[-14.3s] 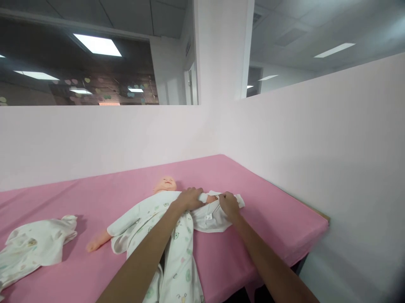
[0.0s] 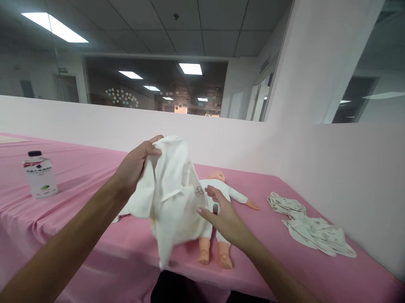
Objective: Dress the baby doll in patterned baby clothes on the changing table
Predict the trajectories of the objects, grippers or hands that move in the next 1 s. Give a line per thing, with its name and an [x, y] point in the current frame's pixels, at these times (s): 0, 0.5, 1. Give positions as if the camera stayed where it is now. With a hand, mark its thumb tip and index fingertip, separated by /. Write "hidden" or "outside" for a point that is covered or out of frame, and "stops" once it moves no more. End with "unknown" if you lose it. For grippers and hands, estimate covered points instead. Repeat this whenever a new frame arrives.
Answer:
yellow-patterned baby jacket: [172, 194] [187, 253] [189, 259]
left hand: [159, 152]/[159, 152] [175, 209]/[181, 190] [182, 232]/[169, 228]
right hand: [203, 205]/[205, 189] [210, 208]/[218, 226] [221, 232]/[220, 240]

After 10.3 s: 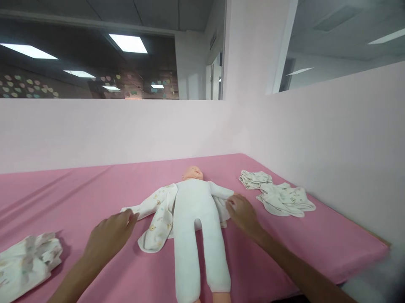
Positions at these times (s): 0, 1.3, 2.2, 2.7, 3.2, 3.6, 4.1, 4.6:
baby doll with white cloth body: [196, 209] [185, 211] [192, 211] [189, 212] [189, 215] stops
yellow-patterned baby jacket: [162, 215] [221, 207] [223, 207] [227, 203] [219, 205] [215, 208] [206, 204] [202, 212]
left hand: [138, 213]/[135, 221] [213, 193]/[212, 186] [231, 191]/[230, 183] [226, 193]/[223, 190] unknown
right hand: [228, 201]/[227, 205] [265, 184]/[265, 186] [231, 184]/[230, 187] [240, 182]/[238, 179] [226, 200]/[225, 183] [221, 220]/[221, 221] [200, 213]/[198, 206] [205, 212]/[205, 215]

